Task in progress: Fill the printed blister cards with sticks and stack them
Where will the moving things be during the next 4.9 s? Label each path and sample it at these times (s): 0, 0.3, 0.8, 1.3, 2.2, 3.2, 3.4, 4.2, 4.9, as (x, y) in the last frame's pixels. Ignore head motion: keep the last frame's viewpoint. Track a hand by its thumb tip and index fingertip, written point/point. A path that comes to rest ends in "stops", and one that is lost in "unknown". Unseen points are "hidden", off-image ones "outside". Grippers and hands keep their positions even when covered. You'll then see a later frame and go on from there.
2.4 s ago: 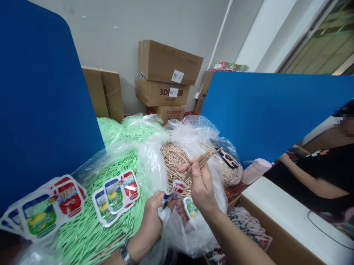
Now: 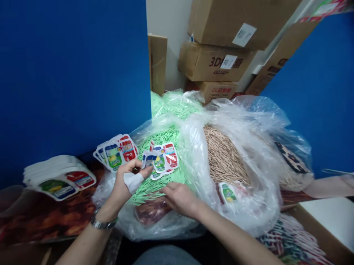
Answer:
printed blister card: (150, 160) (138, 164) (131, 167) (128, 169) (123, 159) (131, 147) (130, 147) (121, 157) (151, 172)
bunch of green sticks: hidden hidden hidden hidden (152, 180) (147, 190) (145, 193) (149, 179) (164, 149)
left hand: (151, 168)/(141, 173) (140, 170)/(129, 177) (134, 169)/(125, 177) (133, 172)/(127, 177) (127, 160)/(123, 167) (138, 151)/(132, 163) (136, 150)/(132, 161) (125, 165)/(117, 174) (151, 186)/(144, 191)
right hand: (164, 196)/(163, 195) (137, 216)/(135, 211) (137, 200)/(136, 199) (135, 200)/(136, 195) (151, 179)/(149, 180) unknown

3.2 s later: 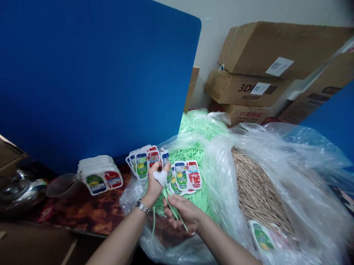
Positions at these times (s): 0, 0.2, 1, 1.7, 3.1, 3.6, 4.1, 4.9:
printed blister card: (165, 159) (164, 159) (156, 166) (180, 188) (156, 190) (168, 189) (175, 205) (176, 204)
bunch of green sticks: (174, 205) (173, 208) (179, 194) (207, 168) hidden hidden hidden hidden
left hand: (171, 164)/(164, 174) (170, 162)/(164, 172) (159, 175)/(150, 182) (180, 202)/(173, 206) (159, 195)/(160, 195) (161, 199)/(164, 196) (167, 216)/(171, 207) (170, 213)/(173, 212)

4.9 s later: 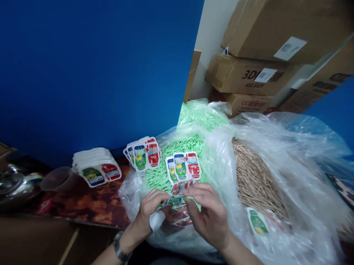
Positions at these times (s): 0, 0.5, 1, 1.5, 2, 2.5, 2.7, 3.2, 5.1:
printed blister card: (176, 196) (174, 197) (173, 200) (160, 174) (148, 156) stops
printed blister card: (186, 166) (186, 166) (186, 166) (186, 166) (185, 166) (188, 168) (179, 185) (185, 207) hidden
left hand: (169, 204)/(172, 203) (170, 203)/(175, 201) (175, 203)/(175, 202) (159, 177)/(159, 171) (145, 155)/(136, 145) (163, 168)/(157, 154) (184, 183)/(176, 162) (189, 203)/(186, 204) unknown
right hand: (191, 200)/(194, 198) (182, 206)/(175, 202) (184, 187)/(182, 168) (184, 174)/(184, 163) (191, 160)/(196, 151) (195, 155)/(196, 161) (185, 171)/(179, 170) (193, 187)/(192, 195) (262, 200)/(257, 198)

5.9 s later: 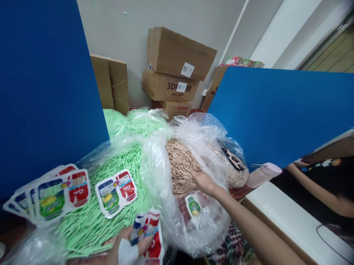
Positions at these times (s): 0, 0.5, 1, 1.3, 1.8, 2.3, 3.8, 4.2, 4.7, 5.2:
printed blister card: (150, 229) (155, 223) (163, 210) (161, 206) (165, 196) (138, 200) (106, 205) (107, 205) (113, 207) (103, 210)
bunch of brown sticks: (195, 174) (195, 175) (196, 174) (177, 185) hidden hidden hidden hidden hidden hidden
bunch of green sticks: hidden hidden hidden hidden hidden hidden hidden hidden (144, 197) (142, 222)
right hand: (194, 179)/(192, 179) (192, 171)/(190, 176) (190, 176)/(185, 174) (174, 188)/(166, 185) (176, 188)/(171, 171) (138, 200)/(148, 196) (139, 228)/(140, 227) (141, 218)/(142, 220) (142, 186)/(140, 189) (144, 221)/(142, 222)

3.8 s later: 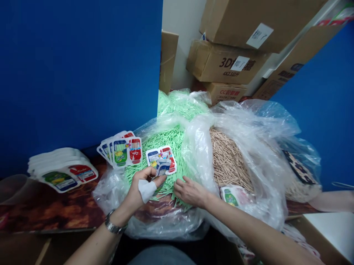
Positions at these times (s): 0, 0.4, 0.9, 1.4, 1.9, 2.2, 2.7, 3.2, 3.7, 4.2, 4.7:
printed blister card: (162, 168) (162, 168) (165, 171) (158, 171) (159, 171) (157, 171) (170, 181) (170, 178) (160, 179) (162, 181) (166, 183)
bunch of green sticks: hidden hidden (194, 172) (180, 191) (179, 189) (181, 180) (215, 155) (174, 173) hidden hidden hidden
left hand: (164, 176)/(155, 182) (164, 176)/(157, 181) (165, 180)/(157, 185) (159, 179)/(150, 184) (161, 179)/(151, 185) (159, 178)/(149, 185) (169, 188)/(164, 194) (170, 188)/(166, 191) (160, 187)/(157, 189) (161, 191)/(160, 191) (166, 192)/(165, 192)
right hand: (178, 194)/(179, 194) (181, 187)/(180, 189) (194, 162)/(189, 164) (182, 191)/(180, 191) (180, 192)/(180, 191) (180, 184)/(179, 186) (205, 159)/(198, 159) (182, 175)/(181, 155) (183, 170)/(178, 167) (184, 164)/(181, 159) (177, 180)/(174, 171)

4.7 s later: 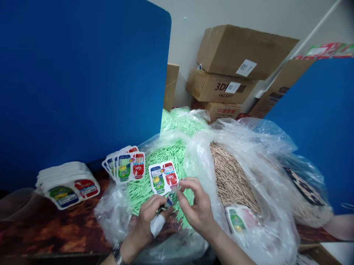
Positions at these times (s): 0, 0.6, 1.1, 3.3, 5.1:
printed blister card: (170, 198) (166, 195) (154, 191) (141, 171) (141, 171)
printed blister card: (164, 177) (164, 177) (164, 177) (186, 205) (186, 208)
left hand: (169, 209)/(169, 209) (165, 200)/(162, 199) (151, 188)/(149, 183) (195, 216)/(189, 218) (197, 217)/(196, 215)
right hand: (180, 195)/(178, 187) (179, 189)/(176, 188) (167, 181)/(164, 179) (231, 193)/(224, 190) (235, 195)/(231, 193)

